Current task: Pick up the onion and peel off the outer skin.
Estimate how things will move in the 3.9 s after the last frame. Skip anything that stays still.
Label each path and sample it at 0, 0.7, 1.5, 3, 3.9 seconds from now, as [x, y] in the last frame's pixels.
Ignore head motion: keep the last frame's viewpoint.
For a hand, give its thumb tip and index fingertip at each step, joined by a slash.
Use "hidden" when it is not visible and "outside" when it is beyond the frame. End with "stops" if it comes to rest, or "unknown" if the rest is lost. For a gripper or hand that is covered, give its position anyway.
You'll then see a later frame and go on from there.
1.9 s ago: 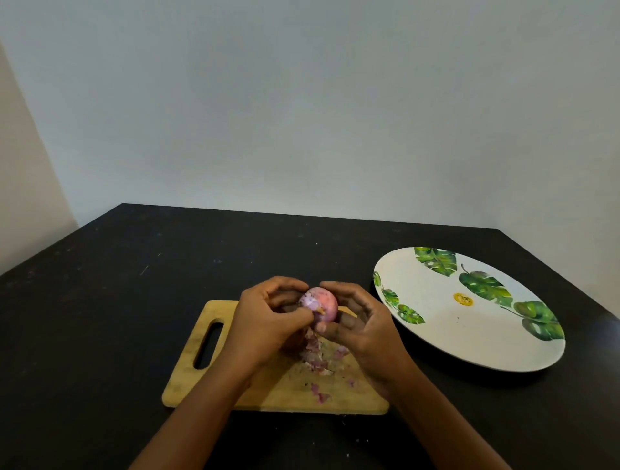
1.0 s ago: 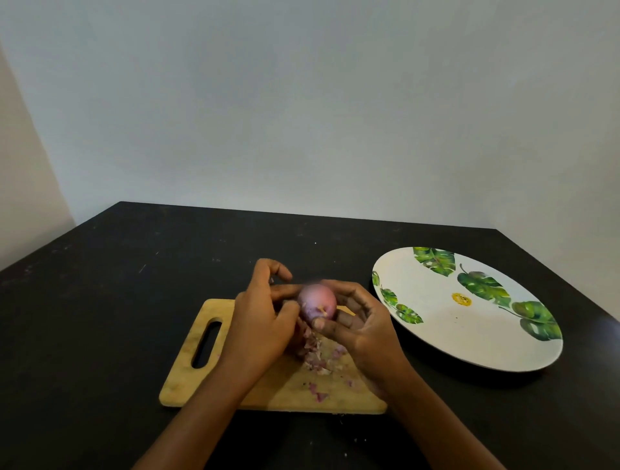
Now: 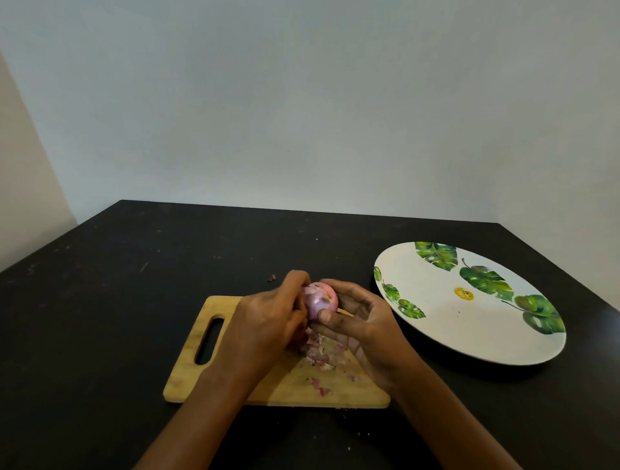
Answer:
small pink-purple onion: [320, 300] [333, 299] [322, 302] [322, 301] [327, 296]
left hand: [306, 302]/[310, 285] [324, 294]/[316, 282] [320, 313]/[296, 287] [322, 294]/[323, 274] [302, 291]/[310, 278]
right hand: [318, 317]/[319, 285] [337, 304]/[328, 281] [316, 326]/[322, 284] [330, 300]/[320, 284] [333, 287]/[317, 279]

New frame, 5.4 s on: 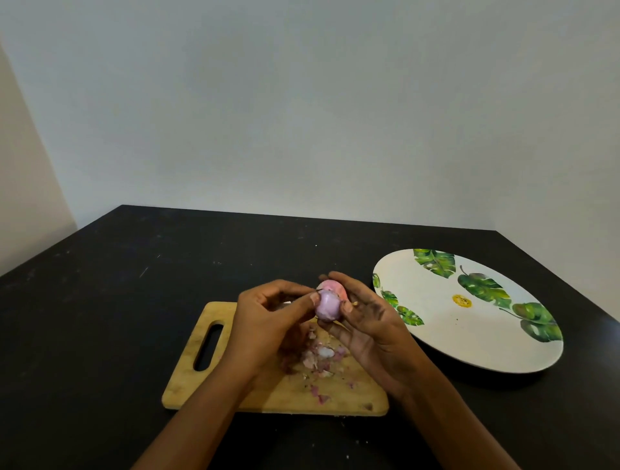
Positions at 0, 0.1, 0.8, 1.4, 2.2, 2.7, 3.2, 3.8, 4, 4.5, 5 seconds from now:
small pink-purple onion: [330, 299] [330, 300] [324, 302] [325, 307] [326, 307] [347, 291] [339, 299] [327, 310] [331, 304] [344, 294] [334, 306]
left hand: [318, 299]/[318, 291] [317, 299]/[317, 292] [292, 299]/[291, 291] [324, 305]/[321, 288] [317, 306]/[310, 307] [280, 280]/[283, 284] [311, 299]/[308, 278] [309, 310]/[316, 291] [306, 300]/[314, 278] [288, 286]/[296, 268] [320, 300]/[317, 281]
right hand: [340, 303]/[324, 276] [340, 305]/[325, 277] [333, 305]/[314, 281] [313, 330]/[320, 291] [312, 328]/[324, 287] [326, 311]/[347, 276] [319, 323]/[339, 282] [313, 335]/[329, 294] [315, 331]/[329, 289] [348, 302]/[327, 287] [321, 325]/[330, 286]

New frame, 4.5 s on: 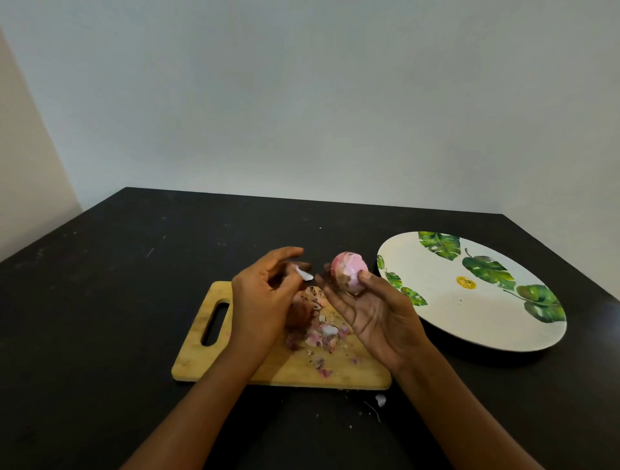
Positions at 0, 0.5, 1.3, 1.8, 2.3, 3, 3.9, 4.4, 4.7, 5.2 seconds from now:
small pink-purple onion: [349, 271] [338, 284] [333, 294] [328, 292] [333, 279] [331, 283] [333, 280] [328, 289] [325, 291] [337, 273]
left hand: [292, 264]/[301, 247] [325, 277]/[321, 260] [331, 288]/[323, 278] [313, 270]/[304, 273] [274, 262]/[269, 263] [318, 272]/[323, 264] [294, 267]/[316, 271] [321, 289]/[310, 272] [319, 295]/[306, 275] [301, 281]/[309, 271]
right hand: [352, 279]/[331, 265] [325, 303]/[334, 265] [315, 307]/[327, 275] [306, 313]/[325, 273] [320, 309]/[333, 262] [320, 305]/[330, 267] [323, 300]/[337, 265] [318, 314]/[330, 274] [317, 314]/[327, 274] [344, 286]/[328, 260]

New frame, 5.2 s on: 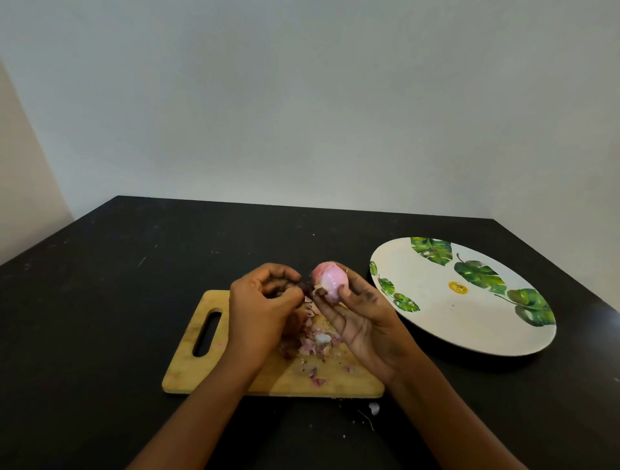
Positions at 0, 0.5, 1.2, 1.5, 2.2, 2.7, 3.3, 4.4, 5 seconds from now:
small pink-purple onion: [329, 281] [339, 277] [327, 293] [325, 292] [338, 286] [329, 298] [326, 305] [330, 285] [346, 281]
left hand: [294, 290]/[301, 280] [294, 274]/[300, 280] [316, 288]/[315, 273] [306, 282]/[308, 271] [316, 288]/[314, 290] [318, 291]/[320, 279] [316, 312]/[312, 301] [276, 278]/[275, 280] [280, 281]/[280, 282]
right hand: [336, 295]/[320, 268] [340, 292]/[340, 262] [315, 312]/[327, 277] [314, 313]/[326, 276] [324, 301]/[346, 263] [319, 316]/[325, 279] [314, 313]/[316, 285] [319, 300]/[337, 268] [344, 289]/[343, 265]

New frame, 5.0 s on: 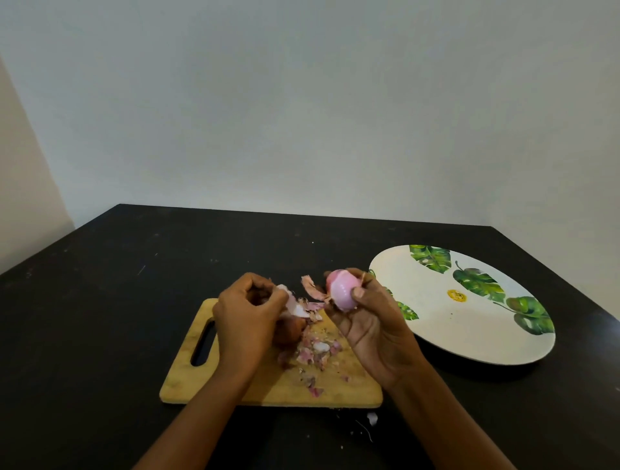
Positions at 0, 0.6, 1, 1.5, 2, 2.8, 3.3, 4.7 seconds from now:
small pink-purple onion: [344, 290] [327, 300] [325, 305] [324, 310] [321, 311] [322, 303] [333, 290] [325, 291]
left hand: [279, 290]/[279, 290] [312, 291]/[312, 278] [317, 308]/[315, 296] [314, 309]/[314, 302] [306, 310]/[304, 307] [299, 296]/[302, 293] [300, 294]/[298, 293] [314, 308]/[313, 299]
right hand: [342, 298]/[341, 273] [321, 318]/[325, 286] [316, 323]/[322, 290] [314, 329]/[319, 293] [312, 333]/[315, 295] [312, 322]/[321, 286] [328, 286]/[329, 276] [322, 302]/[344, 271]

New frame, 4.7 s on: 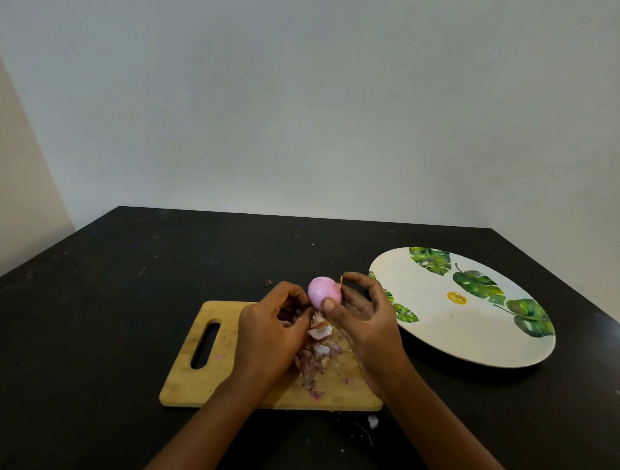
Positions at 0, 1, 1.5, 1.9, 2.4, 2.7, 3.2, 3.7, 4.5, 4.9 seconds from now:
small pink-purple onion: [325, 294] [324, 300] [325, 305] [321, 313] [319, 311] [320, 307] [325, 304] [329, 303] [318, 311] [327, 307]
left hand: [314, 310]/[313, 302] [318, 301]/[313, 283] [314, 310]/[314, 297] [311, 306]/[310, 298] [295, 296]/[301, 290] [278, 290]/[287, 290] [295, 295]/[296, 292] [315, 296]/[311, 274] [299, 295]/[304, 293] [279, 289]/[287, 285]
right hand: [322, 304]/[344, 274] [321, 318]/[328, 284] [318, 322]/[322, 284] [313, 331]/[311, 296] [310, 328]/[312, 294] [316, 326]/[317, 290] [331, 328]/[320, 279] [324, 324]/[324, 283] [316, 335]/[320, 295] [337, 331]/[324, 285]

